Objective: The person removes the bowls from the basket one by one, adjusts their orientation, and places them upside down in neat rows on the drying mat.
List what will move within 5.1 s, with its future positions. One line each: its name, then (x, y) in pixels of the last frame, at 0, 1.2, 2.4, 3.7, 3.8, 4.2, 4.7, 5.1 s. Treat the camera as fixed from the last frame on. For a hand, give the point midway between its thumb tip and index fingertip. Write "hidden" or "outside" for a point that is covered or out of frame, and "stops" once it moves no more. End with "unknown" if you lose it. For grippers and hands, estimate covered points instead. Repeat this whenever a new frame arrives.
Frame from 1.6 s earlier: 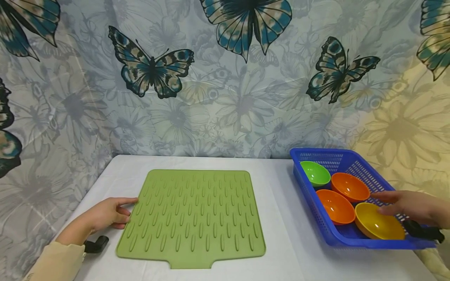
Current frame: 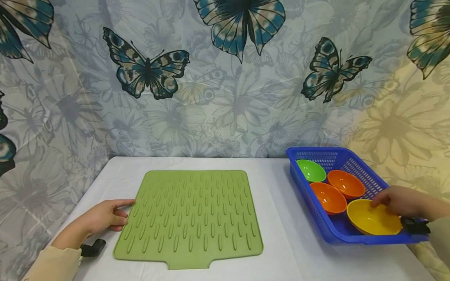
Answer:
yellow bowl: (373, 218) (378, 198) (322, 182) (262, 190) (258, 191) (245, 196) (239, 199) (236, 198)
left hand: (135, 212) (135, 213) (135, 213) (184, 187) (200, 189) (225, 196) (232, 200) (230, 198)
right hand: (389, 210) (393, 198) (339, 184) (279, 191) (275, 192) (263, 196) (255, 199) (252, 198)

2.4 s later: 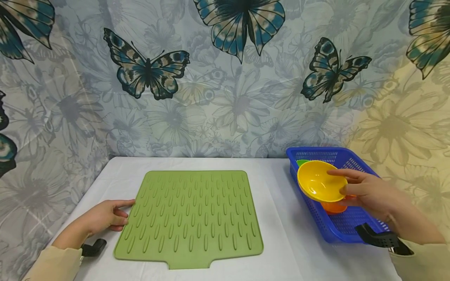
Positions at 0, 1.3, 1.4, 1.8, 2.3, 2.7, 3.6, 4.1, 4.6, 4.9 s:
yellow bowl: (322, 181) (263, 191) (259, 191) (245, 196) (238, 199) (236, 198) (226, 196) (228, 196) (231, 198) (234, 208)
left hand: (135, 213) (184, 187) (200, 189) (226, 196) (232, 199) (230, 198) (225, 198) (230, 205) (232, 219) (235, 230)
right hand: (339, 183) (279, 191) (275, 191) (263, 196) (255, 198) (252, 198) (268, 178) (264, 183) (263, 186) (260, 191)

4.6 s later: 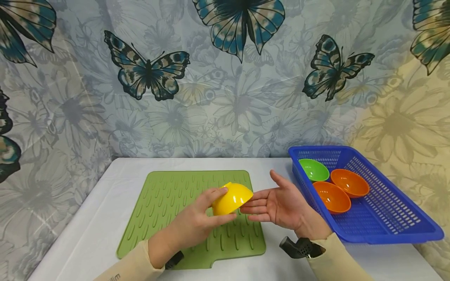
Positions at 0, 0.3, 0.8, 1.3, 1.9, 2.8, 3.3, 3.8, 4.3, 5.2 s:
yellow bowl: (232, 198) (235, 209) (235, 214) (235, 217) (238, 212) (238, 202) (234, 204) (230, 205) (228, 203) (224, 201)
left hand: (233, 219) (236, 230) (236, 236) (237, 241) (238, 233) (233, 199) (232, 196) (228, 198) (228, 197) (225, 200)
right hand: (264, 185) (262, 191) (255, 201) (249, 208) (253, 205) (255, 197) (249, 198) (245, 198) (242, 201) (238, 198)

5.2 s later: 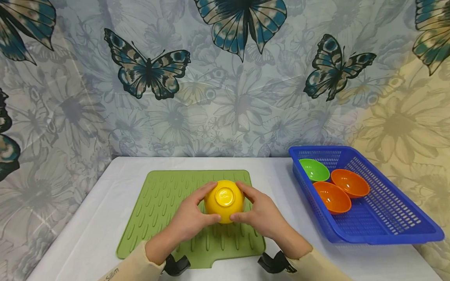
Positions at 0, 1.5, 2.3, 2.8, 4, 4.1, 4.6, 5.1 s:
yellow bowl: (224, 201) (167, 175) (159, 179) stops
left hand: (225, 200) (166, 172) (158, 176) (158, 176) stops
right hand: (239, 198) (179, 170) (173, 175) (173, 175) (180, 174) (183, 173) (193, 165) (216, 148)

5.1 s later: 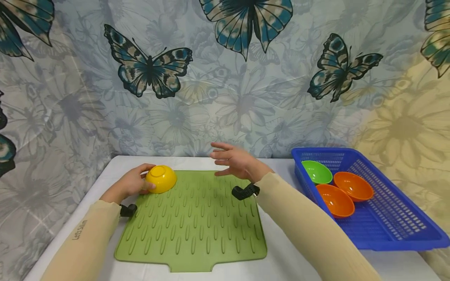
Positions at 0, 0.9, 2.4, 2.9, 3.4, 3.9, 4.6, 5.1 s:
orange bowl: (335, 201) (335, 201) (335, 201) (335, 201) (335, 201) (337, 201) (345, 193) (347, 187)
right hand: (218, 149) (334, 148) (349, 196) (344, 201) (348, 206) (352, 206) (362, 195) (363, 191)

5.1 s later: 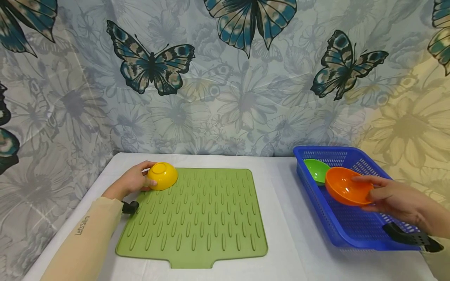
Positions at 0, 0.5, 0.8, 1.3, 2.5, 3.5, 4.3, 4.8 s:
orange bowl: (349, 187) (329, 186) (309, 191) (268, 202) (245, 202) (233, 202) (231, 197) (238, 222)
right hand: (366, 190) (346, 189) (323, 194) (282, 203) (260, 203) (264, 186) (266, 190) (262, 202)

